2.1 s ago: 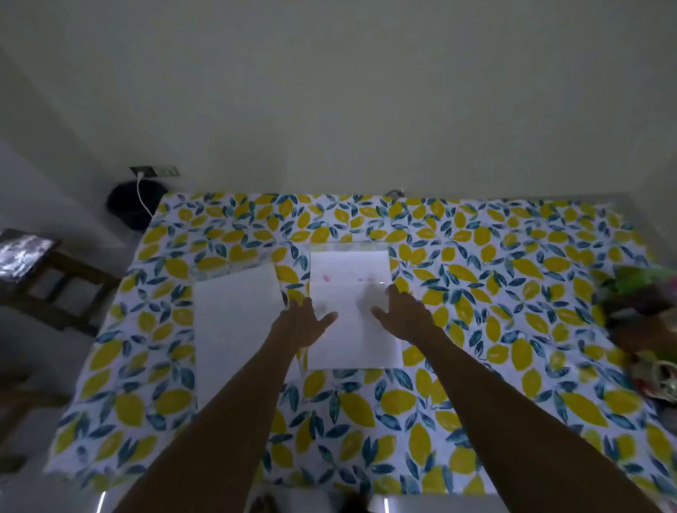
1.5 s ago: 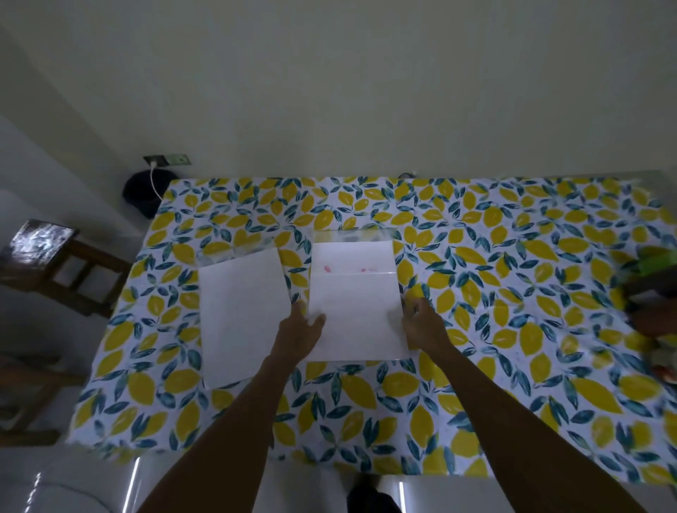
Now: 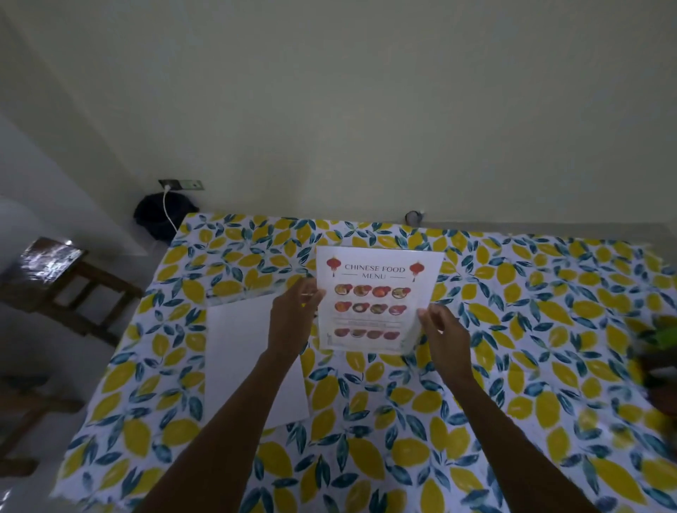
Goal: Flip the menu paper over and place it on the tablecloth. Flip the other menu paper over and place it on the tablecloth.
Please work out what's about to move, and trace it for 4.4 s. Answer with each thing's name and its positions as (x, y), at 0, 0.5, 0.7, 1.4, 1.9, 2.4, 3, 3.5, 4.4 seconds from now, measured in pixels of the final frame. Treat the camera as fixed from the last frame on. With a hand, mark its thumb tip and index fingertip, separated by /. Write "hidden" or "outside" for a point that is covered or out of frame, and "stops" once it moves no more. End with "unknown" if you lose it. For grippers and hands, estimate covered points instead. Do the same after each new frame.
Thai food menu with colorful lettering in a clear stand: (245, 354) (245, 354) (245, 354) (254, 362) (241, 376) (225, 358) (247, 303) (251, 296) (247, 295)
left hand: (321, 292)/(319, 292) (323, 299)/(317, 292) (296, 320)/(286, 312) (201, 417)/(189, 410) (139, 419)/(145, 414) (129, 377)/(135, 371) (178, 288)/(173, 299) (189, 285)/(194, 286) (189, 285)/(194, 285)
right hand: (421, 313)/(427, 326) (418, 316)/(424, 319) (403, 333)/(418, 337) (276, 409)/(294, 404) (283, 444)/(280, 414) (264, 389)/(266, 380) (289, 309)/(289, 320) (292, 301)/(295, 309) (291, 302)/(293, 308)

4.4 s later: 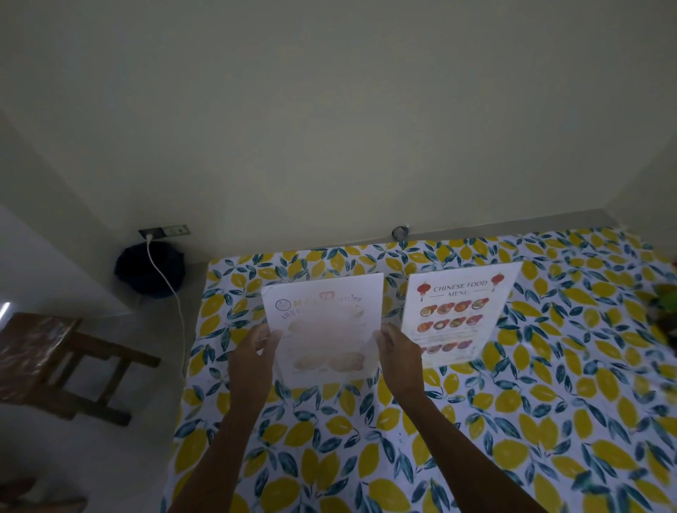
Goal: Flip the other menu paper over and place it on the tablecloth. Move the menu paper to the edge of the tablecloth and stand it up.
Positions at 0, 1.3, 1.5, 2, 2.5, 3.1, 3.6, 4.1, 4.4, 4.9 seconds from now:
Chinese food menu with red lanterns in a clear stand: (454, 317) (454, 317) (454, 317) (449, 316) (478, 298) (633, 217) (653, 210) (638, 206) (637, 208) (650, 205)
left hand: (277, 332)/(278, 331) (407, 378)/(384, 367) (422, 364)/(397, 348) (412, 339)/(407, 344) (432, 315)/(427, 324) (589, 249)/(592, 245) (635, 219)/(622, 224) (619, 219)/(613, 224) (623, 217)/(612, 225) (636, 215)/(614, 210)
right hand: (379, 330)/(377, 336) (496, 363)/(486, 349) (523, 352)/(515, 341) (497, 331)/(498, 329) (527, 306)/(541, 315) outside outside outside outside outside

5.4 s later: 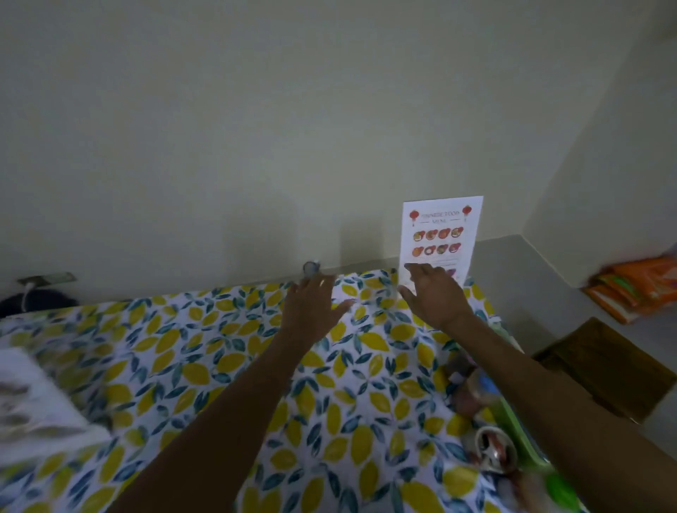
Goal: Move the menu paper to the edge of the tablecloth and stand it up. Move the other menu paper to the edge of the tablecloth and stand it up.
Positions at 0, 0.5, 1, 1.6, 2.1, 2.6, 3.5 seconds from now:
Thai food menu with colorful lettering in a clear stand: (26, 407) (26, 407) (26, 407) (26, 407) (16, 383) outside (7, 295)
left hand: (351, 301)/(331, 278) (115, 443)/(97, 402) outside outside outside outside outside
right hand: (402, 288)/(412, 269) (177, 412)/(195, 370) (29, 483)/(58, 433) (72, 421)/(101, 400) (65, 398)/(73, 410) (36, 307)/(45, 302) (46, 316)/(53, 316)

